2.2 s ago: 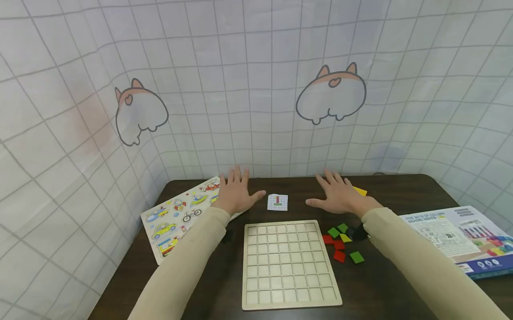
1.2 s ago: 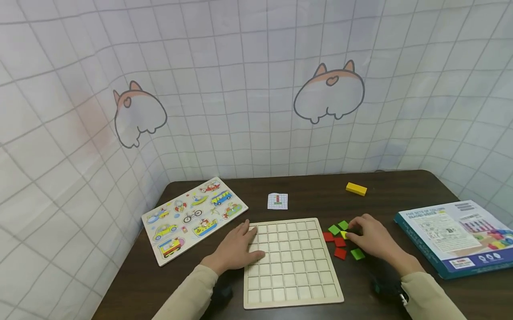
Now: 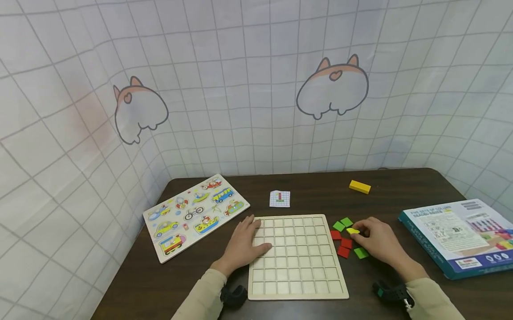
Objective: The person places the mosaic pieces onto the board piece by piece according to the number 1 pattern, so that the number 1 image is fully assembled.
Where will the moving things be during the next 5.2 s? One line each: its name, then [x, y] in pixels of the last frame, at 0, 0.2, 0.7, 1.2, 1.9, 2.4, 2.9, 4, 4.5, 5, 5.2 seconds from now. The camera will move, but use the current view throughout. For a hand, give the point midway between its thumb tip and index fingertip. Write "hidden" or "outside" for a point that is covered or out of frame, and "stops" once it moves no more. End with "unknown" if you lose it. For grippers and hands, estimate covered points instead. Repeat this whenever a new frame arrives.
yellow triangular mosaic tile: [353, 231] [351, 227] [331, 217] [302, 220] [285, 226] stops
right hand: [347, 230] [347, 226] [327, 217] [301, 218] [284, 223] [282, 225] [282, 225] [288, 220] [315, 209] [333, 204] [337, 206]

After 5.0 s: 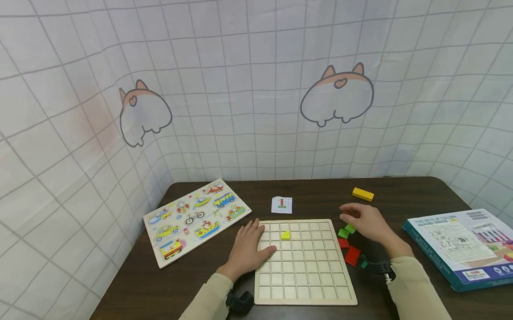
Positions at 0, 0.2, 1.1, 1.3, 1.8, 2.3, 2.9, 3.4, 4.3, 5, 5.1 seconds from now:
red square mosaic tile: [343, 243] [343, 243] [343, 243] [343, 242] [344, 239] [346, 237] [346, 237] [345, 237] [318, 233] [302, 235] [301, 235]
right hand: [336, 210] [340, 212] [343, 238] [340, 238] [340, 236] [341, 236] [341, 235] [341, 235] [313, 231] [298, 234] [297, 234]

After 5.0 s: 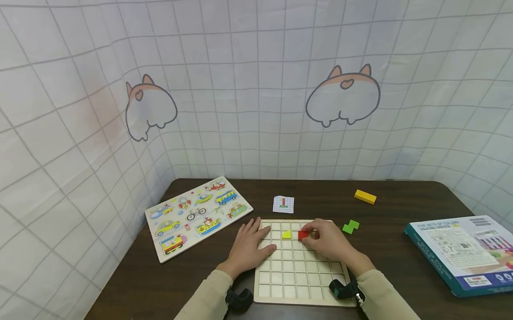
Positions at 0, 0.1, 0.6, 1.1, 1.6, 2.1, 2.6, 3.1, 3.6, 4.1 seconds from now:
right hand: [299, 234] [298, 234] [295, 231] [293, 231] [293, 231] [293, 231] [295, 228] [310, 232] [338, 232] [348, 244]

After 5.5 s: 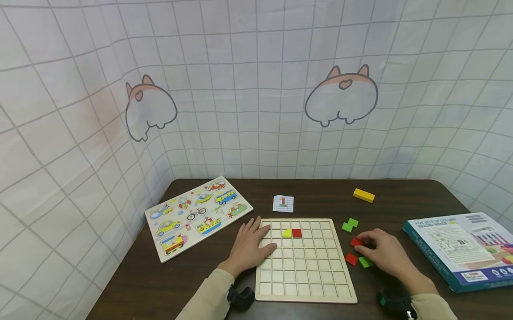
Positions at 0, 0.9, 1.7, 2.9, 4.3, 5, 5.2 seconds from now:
red square mosaic tile: [357, 243] [344, 238] [323, 238] [298, 240] stops
right hand: [351, 241] [340, 236] [319, 237] [295, 239] [294, 239] [303, 241] [313, 241]

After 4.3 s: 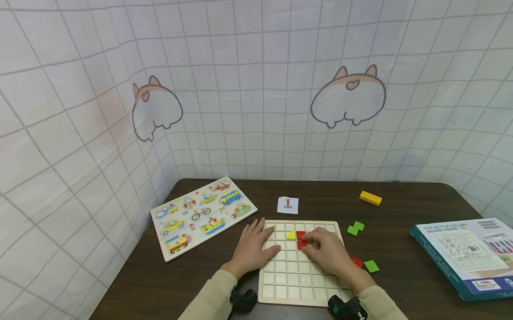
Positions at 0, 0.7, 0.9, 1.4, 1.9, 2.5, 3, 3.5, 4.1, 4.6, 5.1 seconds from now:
red square mosaic tile: [358, 261] [358, 261] [358, 261] [358, 261] [358, 261] [356, 262] [354, 254] [352, 251] [351, 245] [339, 245] [320, 247]
right hand: [298, 242] [307, 243] [317, 243] [340, 242] [350, 249] [350, 257] [349, 251] [346, 248] [345, 242] [333, 241] [315, 245]

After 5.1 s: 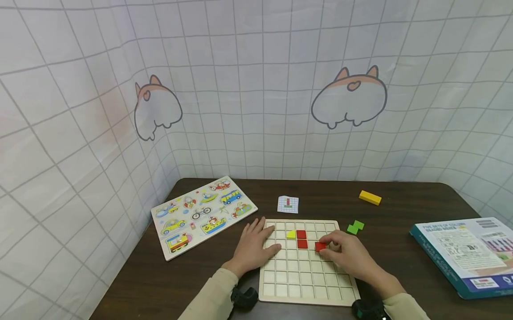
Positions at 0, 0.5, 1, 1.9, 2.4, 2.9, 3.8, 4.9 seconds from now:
red square mosaic tile: [321, 246] [309, 249] [305, 251] stops
right hand: [316, 244] [304, 246] [300, 249] [299, 251] [300, 251] [310, 244] [352, 239] [362, 256]

